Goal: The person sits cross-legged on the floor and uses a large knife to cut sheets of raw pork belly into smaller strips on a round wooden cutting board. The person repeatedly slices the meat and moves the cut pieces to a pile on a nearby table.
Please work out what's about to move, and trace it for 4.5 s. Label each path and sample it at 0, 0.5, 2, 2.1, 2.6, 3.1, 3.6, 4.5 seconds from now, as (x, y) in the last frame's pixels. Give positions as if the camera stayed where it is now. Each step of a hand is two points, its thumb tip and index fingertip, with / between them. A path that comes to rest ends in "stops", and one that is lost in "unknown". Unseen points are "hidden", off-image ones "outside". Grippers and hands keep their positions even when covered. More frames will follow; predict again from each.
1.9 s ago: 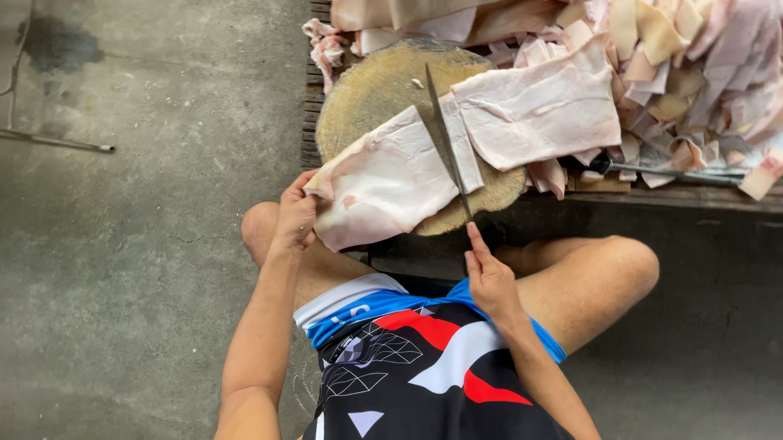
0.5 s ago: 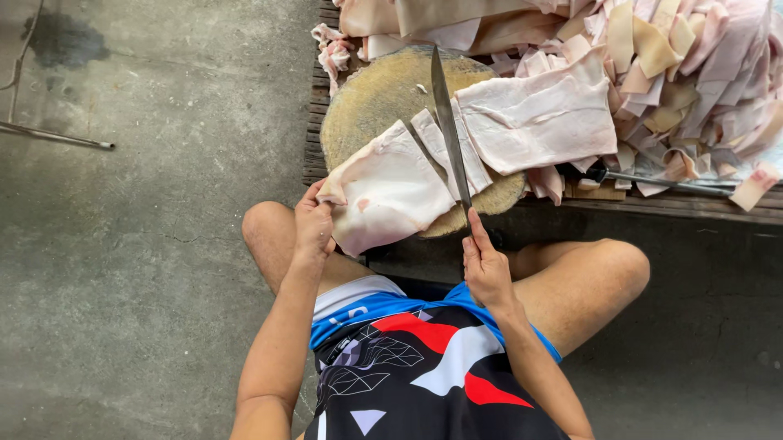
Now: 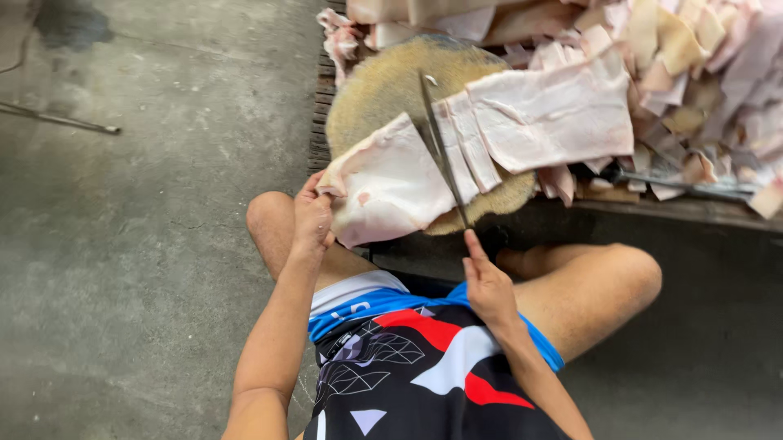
large knife: (449, 174) (445, 153) (501, 142) (499, 141) (451, 170) (695, 190) (481, 132) (644, 142)
pale pork sheet with red spot: (388, 183) (412, 175) (419, 163) (421, 164) (419, 172) (414, 168) (403, 162) (417, 163)
bunch of pork strips: (465, 147) (465, 147) (465, 147) (465, 147) (465, 147) (465, 147) (514, 120) (512, 131)
left hand: (336, 184)/(337, 168) (367, 177)/(370, 155) (367, 145)/(377, 152) (387, 145)/(384, 148) (379, 174)/(383, 169) (372, 169)/(377, 164) (386, 166)/(390, 161) (389, 181)/(387, 164)
right hand: (469, 258)/(474, 227) (467, 245)/(472, 212) (505, 220)/(517, 182) (503, 217)/(513, 180) (461, 252)/(466, 221) (517, 290)/(545, 263) (489, 216)/(499, 187) (500, 275)/(521, 246)

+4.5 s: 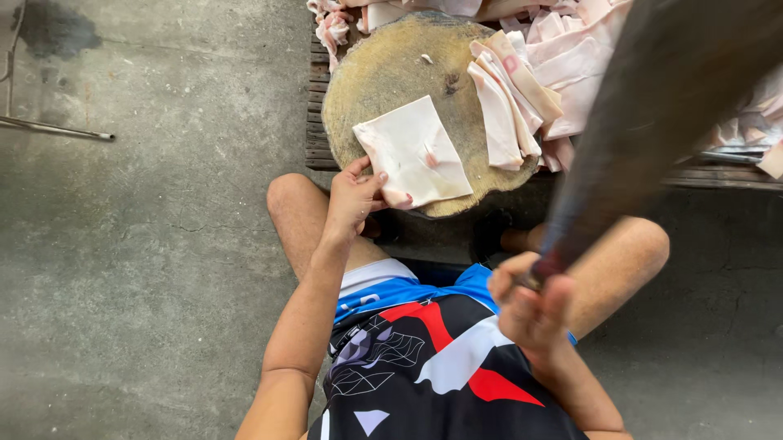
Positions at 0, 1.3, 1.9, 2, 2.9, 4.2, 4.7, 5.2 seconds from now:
large knife: (642, 122) (509, 106) (564, 105) (453, 124) (413, 170) (651, 138) (565, 138) (549, 140)
pale pork sheet with red spot: (412, 154) (412, 156) (413, 152) (413, 152) (397, 163) hidden hidden hidden
bunch of pork strips: (510, 100) (510, 100) (510, 100) (510, 100) (510, 100) (510, 100) (551, 141) (524, 140)
left hand: (385, 174)/(382, 156) (400, 197)/(382, 164) (382, 192)/(374, 167) (376, 192)/(370, 170) (399, 169)/(362, 126) (546, 164)/(582, 102) (476, 202)/(512, 148) (438, 187)/(504, 148)
right hand: (498, 265)/(517, 235) (486, 264)/(508, 237) (510, 292)/(544, 272) (460, 251)/(471, 221) (447, 261)/(442, 228) (600, 239)/(607, 195) (542, 224)/(553, 190) (530, 222)/(535, 208)

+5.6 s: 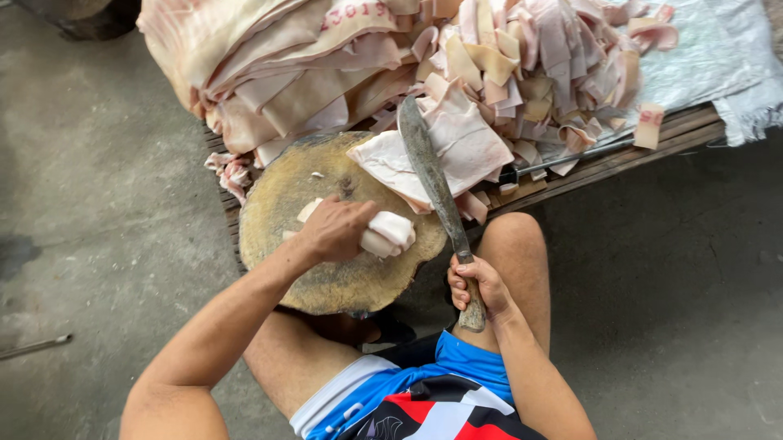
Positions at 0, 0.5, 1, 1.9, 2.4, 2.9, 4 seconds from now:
large knife: (439, 202) (416, 209) (448, 185) (500, 164) (507, 162) (441, 189) (449, 182)
creased pink pork sheet: (440, 149) (440, 149) (440, 149) (441, 160) (402, 163) (365, 223) (336, 251)
bunch of pork strips: (365, 229) (363, 258) (370, 187) hidden hidden hidden hidden
left hand: (358, 242)/(369, 220) (358, 281)/(370, 240) (386, 217)/(377, 188) (392, 175)/(386, 167) (343, 148)/(330, 158) (315, 233)/(263, 231) (322, 273)/(286, 233)
right hand: (461, 267)/(461, 271) (435, 283)/(439, 282) (463, 267)/(469, 273) (492, 251)/(495, 258) (501, 267)/(504, 273) (460, 279)/(467, 285) (465, 251)/(471, 255)

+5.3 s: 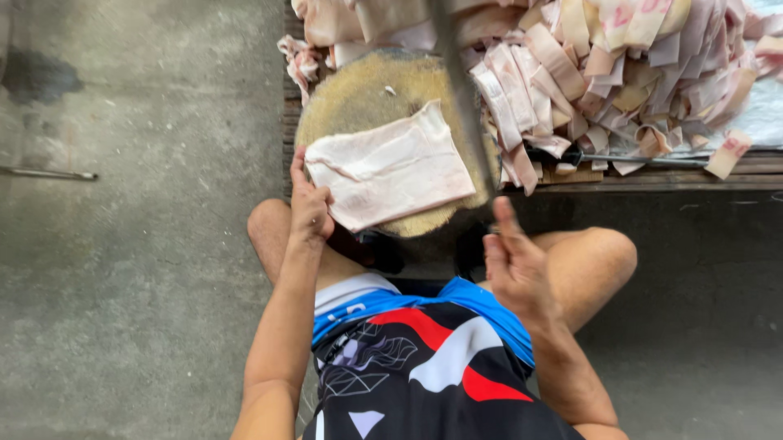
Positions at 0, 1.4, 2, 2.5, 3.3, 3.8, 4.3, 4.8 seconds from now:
large knife: (466, 110) (446, 159) (431, 154) (425, 162) (444, 114) (422, 160) (404, 162) (410, 169)
left hand: (330, 194)/(303, 146) (324, 170)/(320, 163) (338, 169)/(339, 156) (337, 168)/(335, 159) (352, 163)/(349, 150) (353, 162)/(351, 147) (355, 173)/(347, 152) (353, 172)/(345, 150)
right hand: (489, 240)/(505, 200) (464, 241)/(469, 209) (456, 241)/(459, 206) (449, 246)/(448, 216) (478, 248)/(487, 210) (455, 240)/(458, 208) (431, 243)/(433, 210) (442, 249)/(444, 220)

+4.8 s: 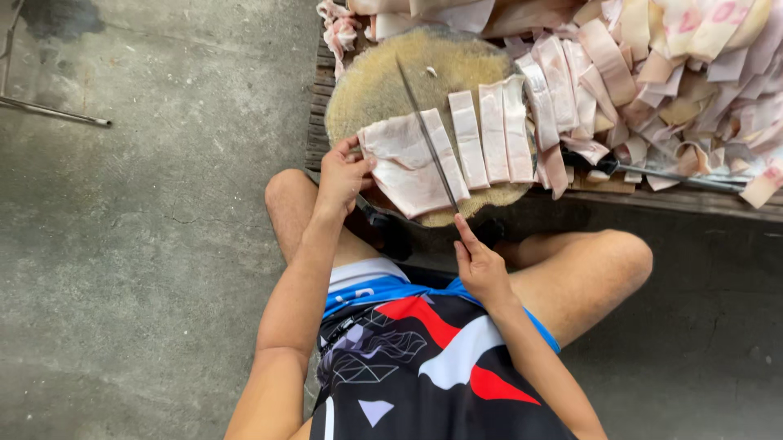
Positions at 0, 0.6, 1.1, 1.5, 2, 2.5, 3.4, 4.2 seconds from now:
large knife: (437, 161) (445, 155) (509, 121) (430, 166) (442, 145) (449, 133) (540, 106) (428, 179)
creased pink pork sheet: (406, 164) (410, 167) (410, 165) (400, 160) (406, 155) (411, 166) (414, 156) (412, 180)
left hand: (375, 159)/(368, 135) (396, 185)/(384, 159) (392, 187)/(381, 171) (389, 181)/(378, 165) (396, 158)/(364, 126) (385, 151)/(379, 143) (362, 162)/(353, 153) (400, 154)/(395, 142)
right hand: (459, 246)/(465, 217) (464, 249)/(472, 214) (494, 275)/(520, 239) (453, 251)/(456, 218) (463, 240)/(469, 207) (471, 254)/(476, 227) (514, 285)/(520, 250) (462, 266)/(466, 234)

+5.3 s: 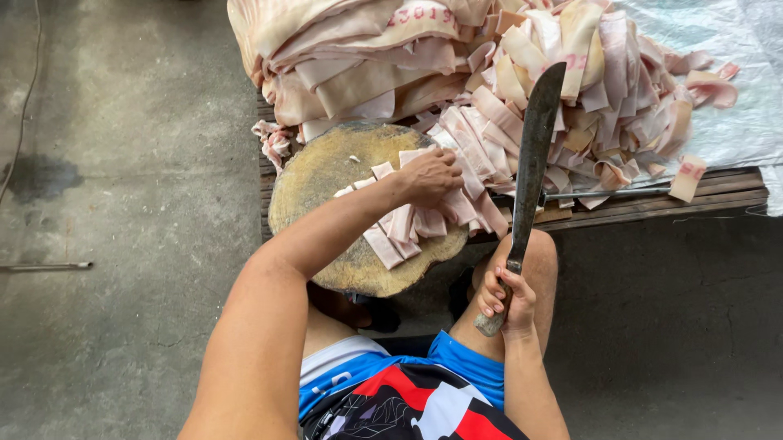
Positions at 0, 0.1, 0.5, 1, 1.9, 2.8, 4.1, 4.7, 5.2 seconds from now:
large knife: (529, 189) (525, 185) (455, 202) (439, 214) (445, 199) (598, 119) (548, 182) (423, 209) (567, 189)
bunch of pink pork strips: (414, 208) (411, 206) (377, 209) (375, 208) (373, 214) hidden hidden hidden hidden
long pink pork sheet: hidden hidden hidden hidden hidden hidden (448, 143) (389, 221) (477, 129)
left hand: (452, 227)/(451, 187) (449, 224)/(437, 189) (350, 252)/(397, 201) (373, 222)/(403, 194) (371, 232)/(374, 213) (439, 28)/(433, 14) (395, 208)/(391, 202) (310, 237)/(273, 214) (471, 106)/(457, 108)
right hand: (505, 269)/(501, 275) (504, 270)/(498, 274) (456, 269)/(456, 272) (448, 271)/(444, 278) (455, 272)/(456, 281) (560, 208)/(555, 213) (526, 267)/(522, 272) (425, 285)/(425, 283) (523, 286)/(506, 280)

